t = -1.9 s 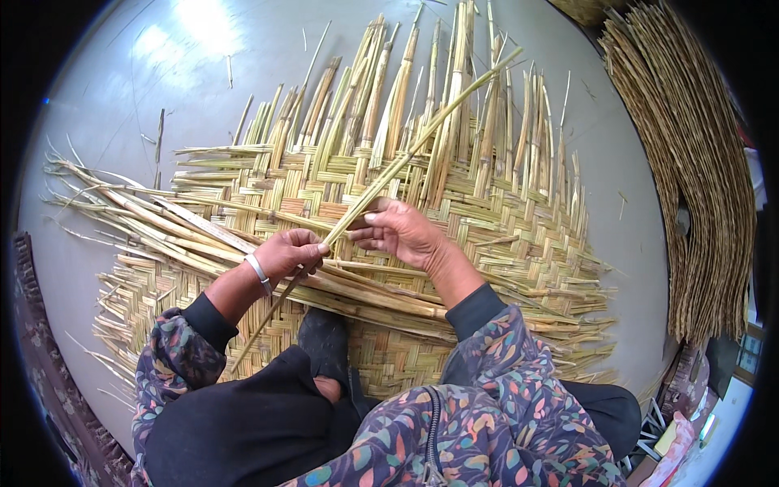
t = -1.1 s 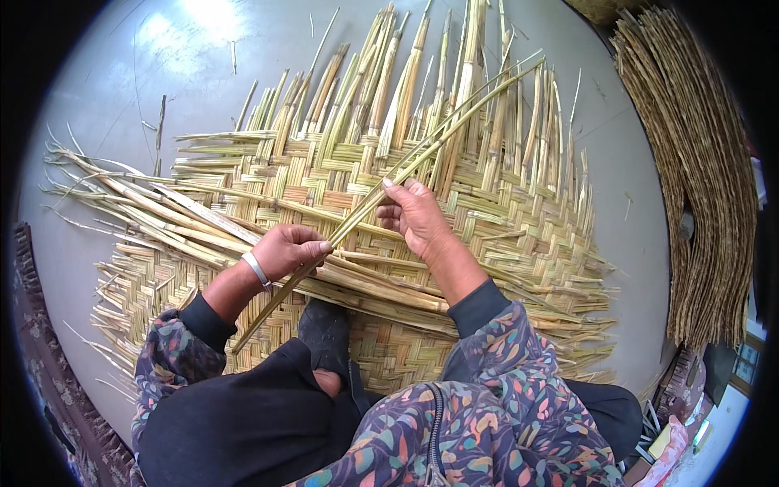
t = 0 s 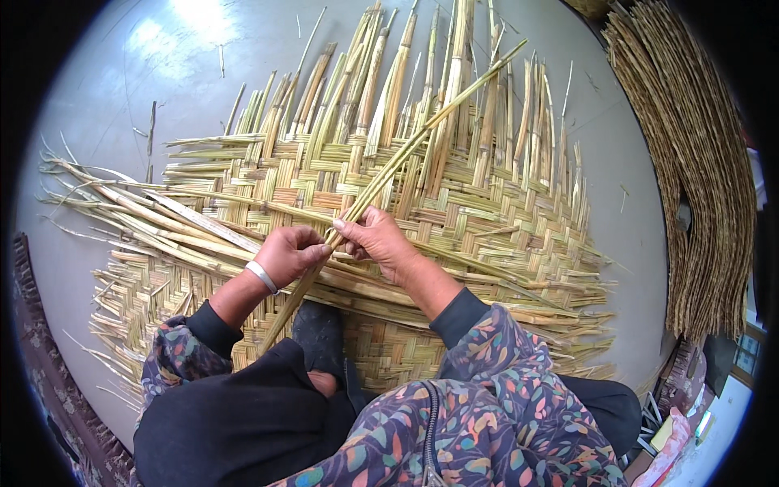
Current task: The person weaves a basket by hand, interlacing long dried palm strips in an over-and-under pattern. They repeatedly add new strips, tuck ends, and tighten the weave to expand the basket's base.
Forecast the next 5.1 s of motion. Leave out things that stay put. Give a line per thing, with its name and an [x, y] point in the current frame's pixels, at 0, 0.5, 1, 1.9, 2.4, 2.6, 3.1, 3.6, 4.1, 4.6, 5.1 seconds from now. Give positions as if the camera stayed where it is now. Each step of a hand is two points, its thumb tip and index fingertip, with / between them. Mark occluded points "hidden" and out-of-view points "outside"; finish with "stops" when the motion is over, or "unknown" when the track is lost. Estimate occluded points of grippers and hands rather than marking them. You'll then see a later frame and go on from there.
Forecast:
long split yellow-green palm strip: [377, 186] [373, 188] [378, 190] [403, 167] [415, 174] [426, 160] [571, 147] [536, 167] [528, 155] [498, 121] [504, 116]
left hand: [328, 248]/[324, 251] [314, 247]/[317, 253] [324, 261]/[315, 258] [341, 265]/[337, 281] [352, 279]/[348, 292] [361, 271]/[353, 285] [394, 167]/[384, 173] [430, 111]/[416, 105] [464, 73]/[449, 72] [473, 43]/[484, 66] [492, 68]/[490, 80]
right hand: [336, 219]/[342, 227] [338, 215]/[341, 221] [335, 229]/[336, 238] [388, 166]/[375, 172] [418, 146]/[405, 149] [430, 123]/[420, 125] [579, 114]/[572, 102] [535, 168]/[527, 161] [525, 169]/[515, 159] [493, 131]/[490, 120] [500, 133]/[497, 116]

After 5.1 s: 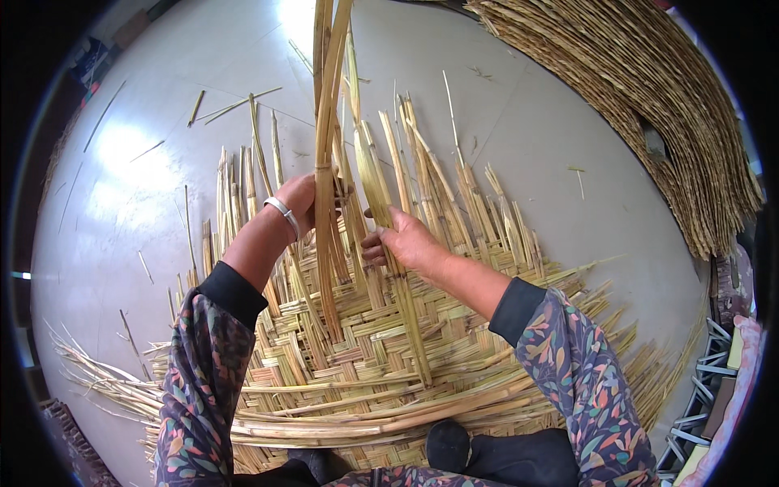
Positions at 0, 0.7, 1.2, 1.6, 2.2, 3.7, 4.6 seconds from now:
long split yellow-green palm strip: [379, 207] [336, 197] [279, 221] [300, 249] [320, 254] [328, 279] [306, 292]
left hand: [333, 168]/[339, 182] [320, 173]/[323, 163] [246, 211]/[249, 206] [244, 259]/[250, 255] [265, 266]/[275, 269] [302, 262]/[302, 259] [312, 273]/[309, 269]
right hand: [379, 233]/[376, 207] [364, 242]/[354, 245] [378, 233]/[384, 238] [373, 236]/[390, 233] [385, 243]/[387, 236] [389, 259]/[403, 257] [299, 250]/[298, 230]

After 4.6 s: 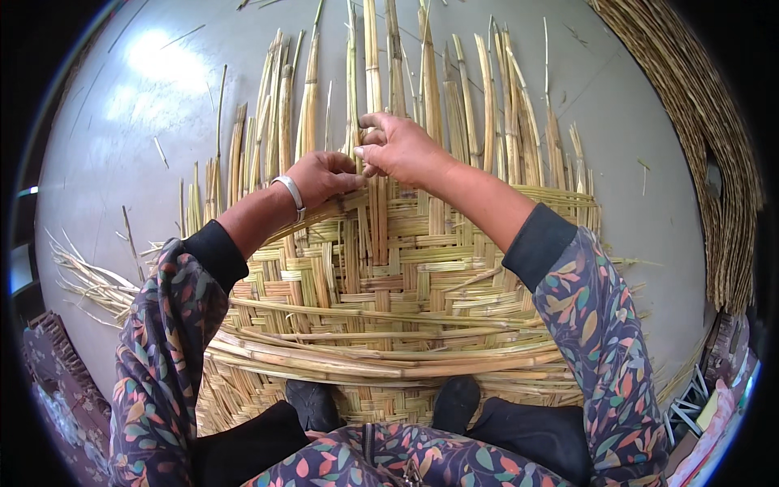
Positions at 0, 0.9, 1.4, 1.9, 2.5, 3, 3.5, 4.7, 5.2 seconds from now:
long split yellow-green palm strip: [351, 201] [349, 201] [353, 202] [406, 188] [389, 189] [385, 197] [434, 195] [414, 188] [405, 187]
left hand: [365, 180]/[359, 176] [362, 181]/[361, 178] [361, 196]/[338, 193] [350, 196]/[328, 191] [338, 189]/[321, 184] [340, 201]/[324, 196] [451, 213]/[451, 188] [447, 170]/[438, 175] [454, 185]/[445, 174]
right hand: [358, 150]/[359, 129] [355, 150]/[354, 143] [371, 151]/[382, 135] [453, 190]/[465, 184] [437, 185]/[455, 178] [438, 196]/[457, 189] [483, 205]/[483, 199] [453, 150]/[466, 152] [475, 128]/[465, 129]

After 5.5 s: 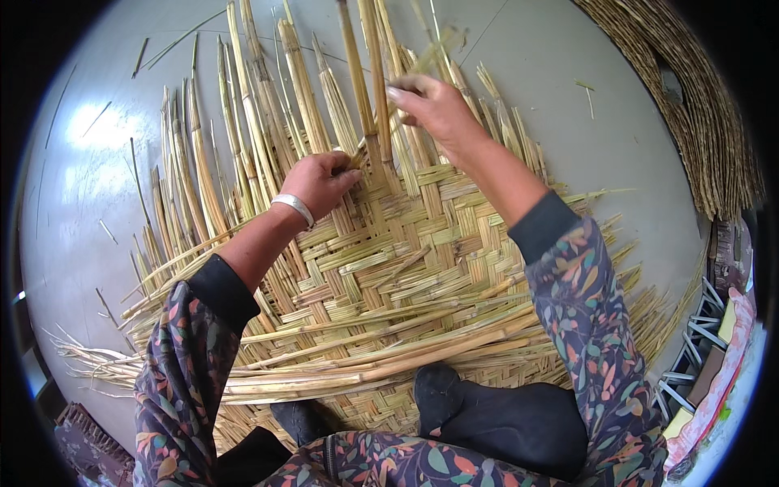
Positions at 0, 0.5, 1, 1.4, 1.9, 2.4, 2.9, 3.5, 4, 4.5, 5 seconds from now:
long split yellow-green palm strip: [314, 189] [319, 195] [317, 192] [319, 190] [319, 191] [326, 191] [329, 192] [329, 192] [332, 191] [349, 186] [358, 170]
left hand: [360, 175]/[351, 170] [353, 174]/[348, 161] [348, 185]/[344, 161] [352, 218]/[343, 178] [353, 218]/[345, 179] [342, 215]/[346, 183] [312, 137]/[304, 125] [320, 122]/[307, 114] [324, 126]/[317, 115] [334, 147]/[310, 106] [431, 166]/[426, 156]
right hand: [392, 92]/[391, 87] [409, 178]/[391, 145] [445, 145]/[438, 134] [422, 158]/[418, 136] [401, 154]/[420, 144] [401, 165]/[409, 156] [360, 214]/[368, 192] [367, 211]/[369, 189] [364, 211]/[370, 187] [376, 213]/[384, 186] [506, 134]/[488, 138]

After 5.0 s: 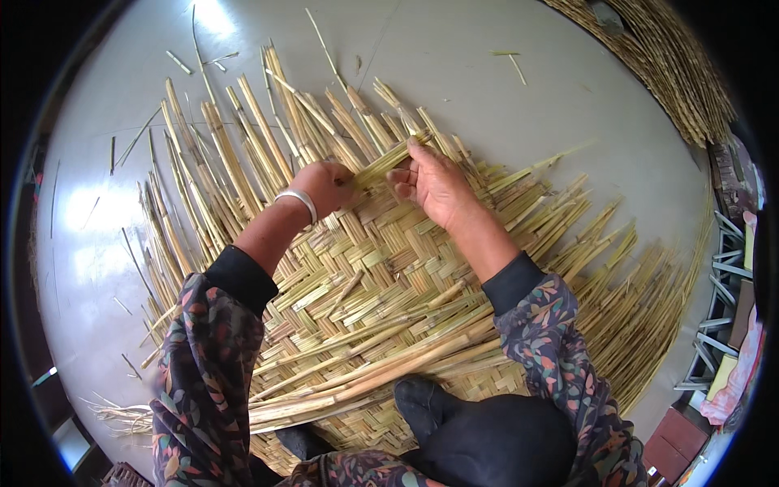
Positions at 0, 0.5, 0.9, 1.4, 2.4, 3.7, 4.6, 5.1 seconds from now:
long split yellow-green palm strip: [286, 219] [282, 230] [278, 235] [286, 226] [305, 225] [301, 226] [252, 265] [232, 282]
left hand: [353, 194]/[351, 185] [336, 178]/[331, 183] [327, 178]/[325, 191] [344, 183]/[340, 181] [382, 174]/[379, 148] [383, 168]/[382, 159] [306, 315]/[316, 295] [210, 312]/[204, 304]
right hand: [411, 139]/[399, 149] [324, 153]/[345, 133] [331, 161]/[344, 145] [351, 140]/[346, 134] [410, 148]/[405, 142] [383, 126]/[382, 125] [310, 247]/[291, 216] [323, 256]/[302, 224]

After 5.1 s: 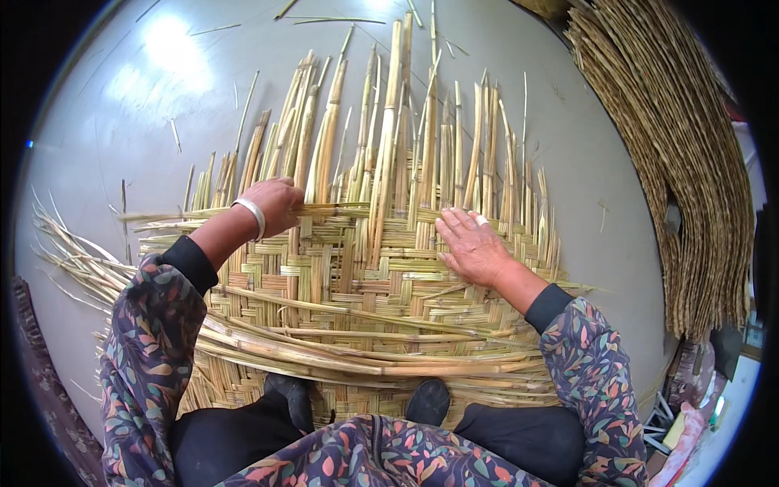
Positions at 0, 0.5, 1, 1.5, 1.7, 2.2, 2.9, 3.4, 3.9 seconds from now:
long split yellow-green palm strip: [347, 212] [328, 211] [345, 195] [362, 186] [364, 187] [365, 190] [360, 189] [316, 204] [313, 197]
left hand: [296, 219]/[292, 208] [307, 214]/[299, 211] [323, 169]/[318, 169] [340, 164]/[328, 153] [343, 156]/[325, 146] [353, 177]/[341, 172] [348, 179]/[349, 170] [289, 189]/[292, 180] [284, 182]/[286, 163]
right hand: [443, 252]/[441, 218] [356, 218]/[358, 203] [356, 207]/[366, 205] [361, 202]/[371, 203] [362, 203]/[373, 206] [363, 202]/[376, 207] [357, 204]/[368, 204] [351, 211]/[362, 205] [356, 206]/[359, 200]

